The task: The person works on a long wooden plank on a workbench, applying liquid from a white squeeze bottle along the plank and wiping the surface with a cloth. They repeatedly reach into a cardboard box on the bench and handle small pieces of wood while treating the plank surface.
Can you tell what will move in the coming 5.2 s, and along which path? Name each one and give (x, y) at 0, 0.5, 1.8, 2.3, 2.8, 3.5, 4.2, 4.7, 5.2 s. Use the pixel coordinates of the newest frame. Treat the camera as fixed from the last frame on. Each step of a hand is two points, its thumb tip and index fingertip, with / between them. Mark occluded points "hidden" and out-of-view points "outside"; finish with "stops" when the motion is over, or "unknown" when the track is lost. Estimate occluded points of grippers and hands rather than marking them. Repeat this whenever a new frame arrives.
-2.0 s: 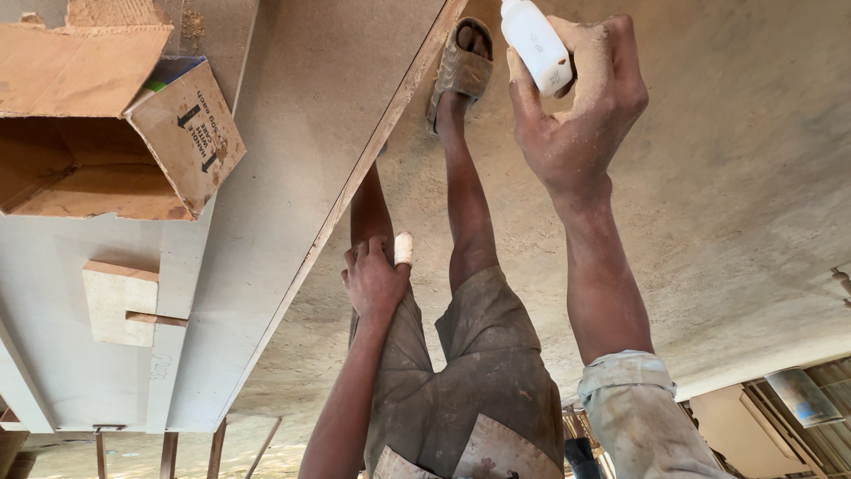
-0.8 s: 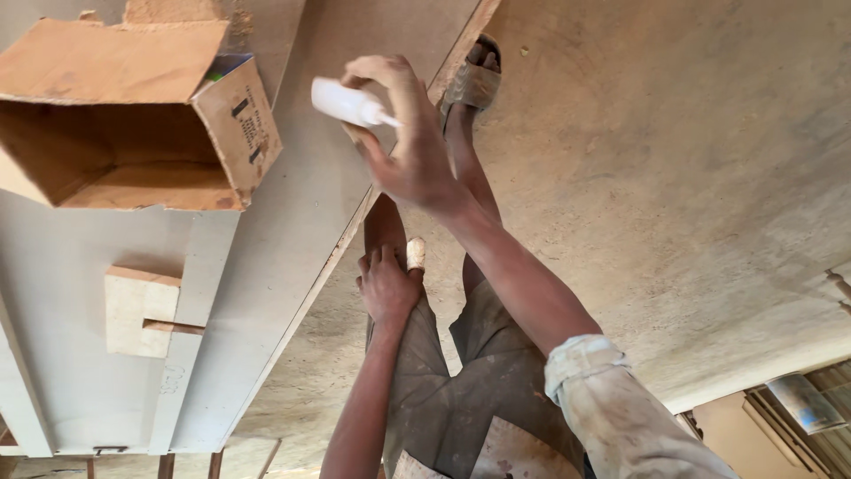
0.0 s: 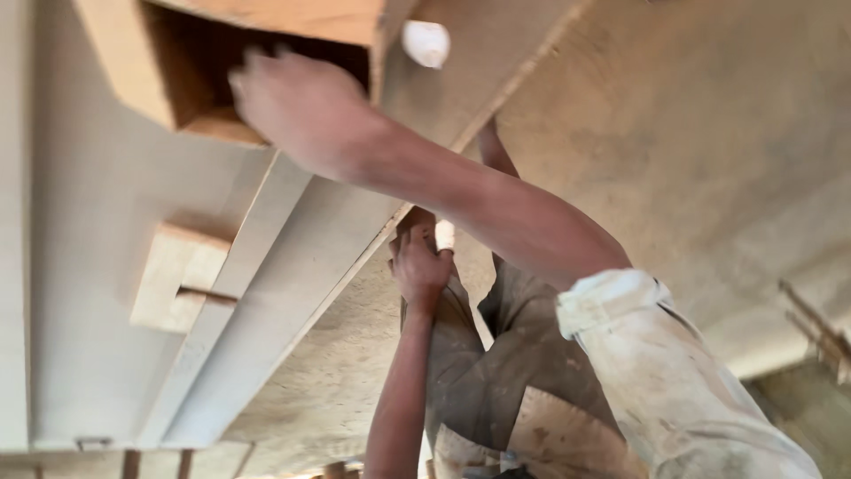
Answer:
left hand: (445, 253)/(425, 230) (433, 250)/(416, 230) (435, 254)/(421, 233) (464, 250)/(444, 234) (486, 255)/(462, 240) (487, 254)/(459, 237) (480, 255)/(455, 242) (479, 257)/(455, 243) (468, 255)/(446, 237)
right hand: (270, 105)/(276, 96) (296, 103)/(305, 111) (536, 87)/(562, 3) (536, 103)/(548, 18) (574, 86)/(562, 16) (537, 122)/(534, 61) (469, 128)/(468, 41) (524, 52)/outside (480, 146)/(518, 76)

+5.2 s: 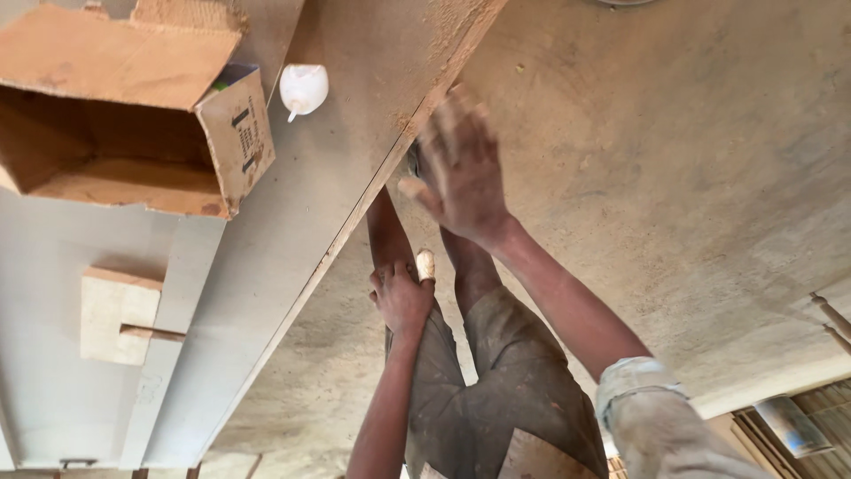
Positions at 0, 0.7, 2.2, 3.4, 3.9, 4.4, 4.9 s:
white squeeze bottle: (303, 88) (303, 88) (517, 102) (324, 98) stops
left hand: (428, 282)/(407, 264) (405, 276)/(385, 258) (408, 284)/(391, 262) (429, 288)/(405, 265) (415, 286)/(393, 276) (355, 302)/(340, 285) (349, 301)/(336, 286)
right hand: (405, 179)/(428, 108) (319, 130)/(349, 57) (490, 108)/(522, 96) (318, 113)/(325, 81) (289, 187)/(266, 172) (179, 105)/(196, 113) (420, 149)/(422, 141)

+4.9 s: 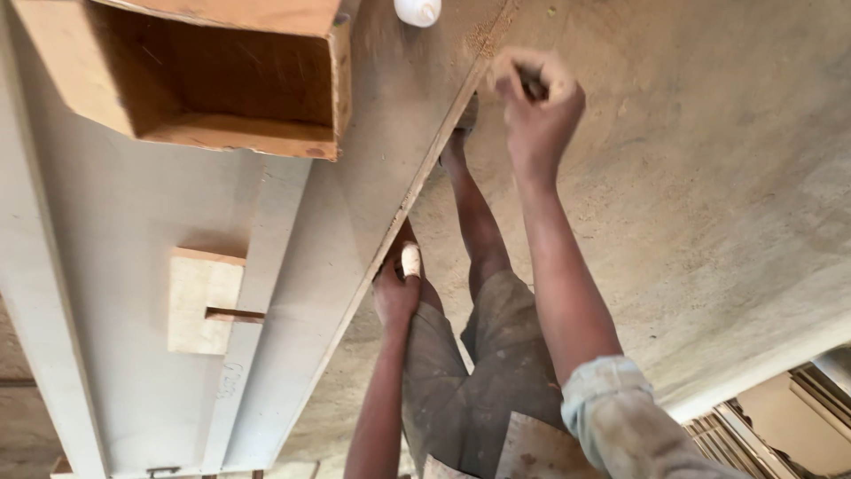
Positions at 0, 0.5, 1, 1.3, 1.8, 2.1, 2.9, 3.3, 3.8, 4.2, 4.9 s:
white squeeze bottle: (418, 9) (418, 9) (418, 9) (418, 9) (418, 9) (418, 9) (418, 9) (418, 9) (530, 73) (577, 44) (553, 77)
left hand: (412, 268)/(395, 256) (427, 267)/(412, 253) (442, 270)/(427, 254) (444, 269)/(429, 255) (445, 268)/(431, 254) (444, 269)/(429, 253) (436, 271)/(420, 254) (429, 272)/(409, 256) (437, 273)/(421, 257) (442, 268)/(427, 255) (447, 272)/(431, 254)
right hand: (499, 63)/(500, 53) (480, 28)/(476, 16) (468, 51)/(477, 9) (465, 51)/(478, 11) (479, 43)/(481, 14) (465, 52)/(467, 26) (439, 106)/(473, 24) (393, 71)/outside (516, 88)/(524, 52) (550, 49)/(575, 40) (525, 82)/(550, 68)

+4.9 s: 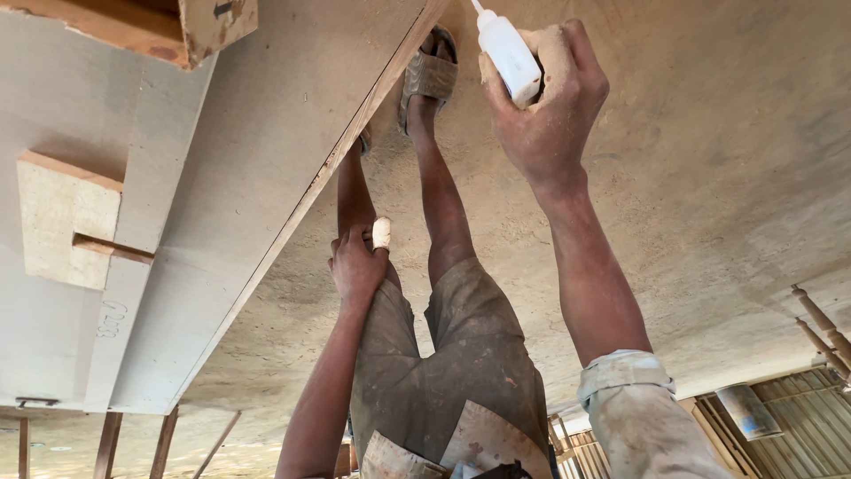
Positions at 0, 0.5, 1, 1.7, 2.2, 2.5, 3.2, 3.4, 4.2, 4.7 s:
white squeeze bottle: (508, 57) (480, 79) (502, 51) (516, 18) (303, 93) (200, 125) (105, 205) stops
left hand: (380, 253)/(368, 231) (380, 252)/(367, 230) (381, 252)/(370, 230) (401, 247)/(385, 230) (413, 244)/(394, 235) (416, 238)/(395, 229) (404, 228)/(386, 218) (403, 230)/(385, 217) (393, 251)/(383, 243) (395, 262)/(381, 247)
right hand: (481, 57)/(510, 46) (460, 84)/(484, 66) (477, 49)/(508, 48) (492, 23)/outside (322, 112)/(307, 72) (249, 137)/(217, 107) (169, 144)/(88, 90) (130, 19)/outside unknown

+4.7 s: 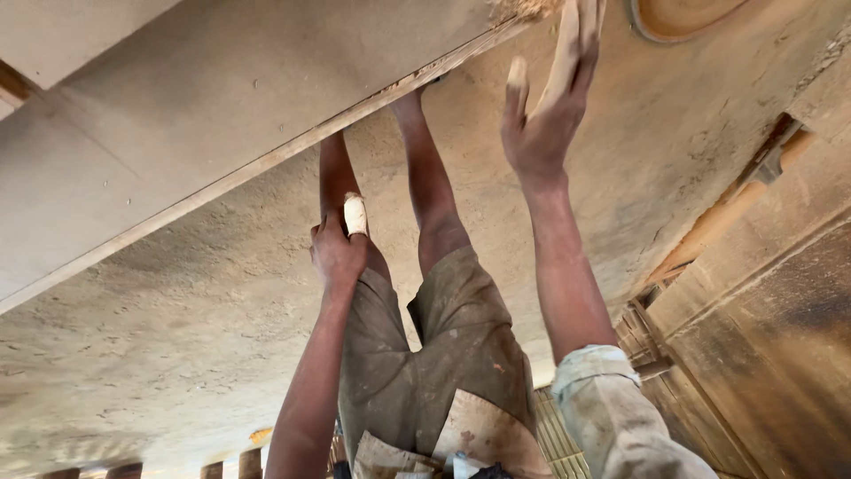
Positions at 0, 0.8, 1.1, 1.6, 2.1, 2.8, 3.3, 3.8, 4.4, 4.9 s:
left hand: (355, 231)/(339, 212) (467, 101)/(520, 52) (464, 103)/(513, 33) (443, 155)/(495, 102) (420, 176)/(471, 128) unknown
right hand: (517, 55)/(565, 6) (406, 172)/(420, 148) (406, 165)/(418, 146) (383, 167)/(389, 150) (361, 189)/(388, 172) outside outside (476, 14)/(489, 26) outside outside

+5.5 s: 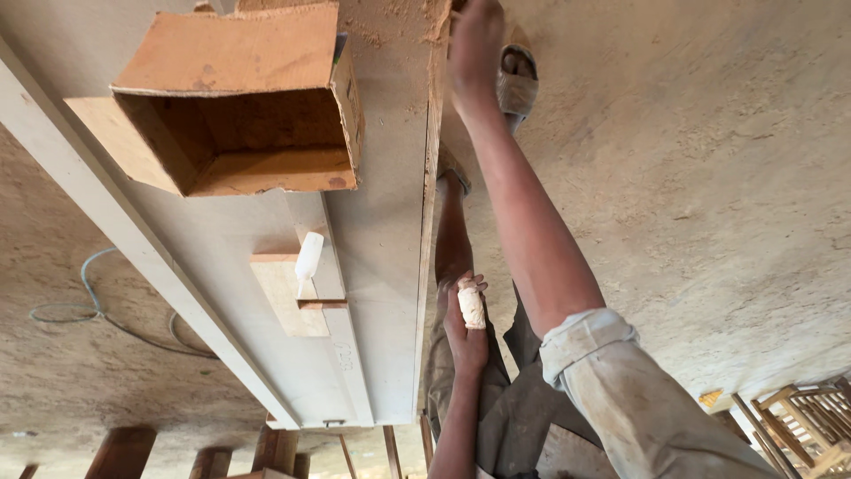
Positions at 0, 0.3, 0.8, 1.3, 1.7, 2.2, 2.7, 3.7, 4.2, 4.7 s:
open cardboard box: (233, 106) (233, 106) (233, 106) (233, 106) (264, 113) (286, 160) (240, 168) stops
left hand: (474, 302)/(472, 273) (470, 306)/(468, 277) (467, 299)/(467, 275) (482, 291)/(480, 269) (488, 290)/(481, 265) (496, 287)/(491, 265) (503, 286)/(496, 260) (491, 286)/(488, 265) (482, 291)/(483, 266) (482, 285)/(483, 262)
right hand: outside/(457, 6) (403, 131)/(400, 60) outside (295, 91)/(302, 87) (382, 99)/(393, 100) (305, 101)/(314, 102) (457, 40)/(462, 46) (438, 62)/outside (471, 53)/outside (328, 238)/(303, 234)

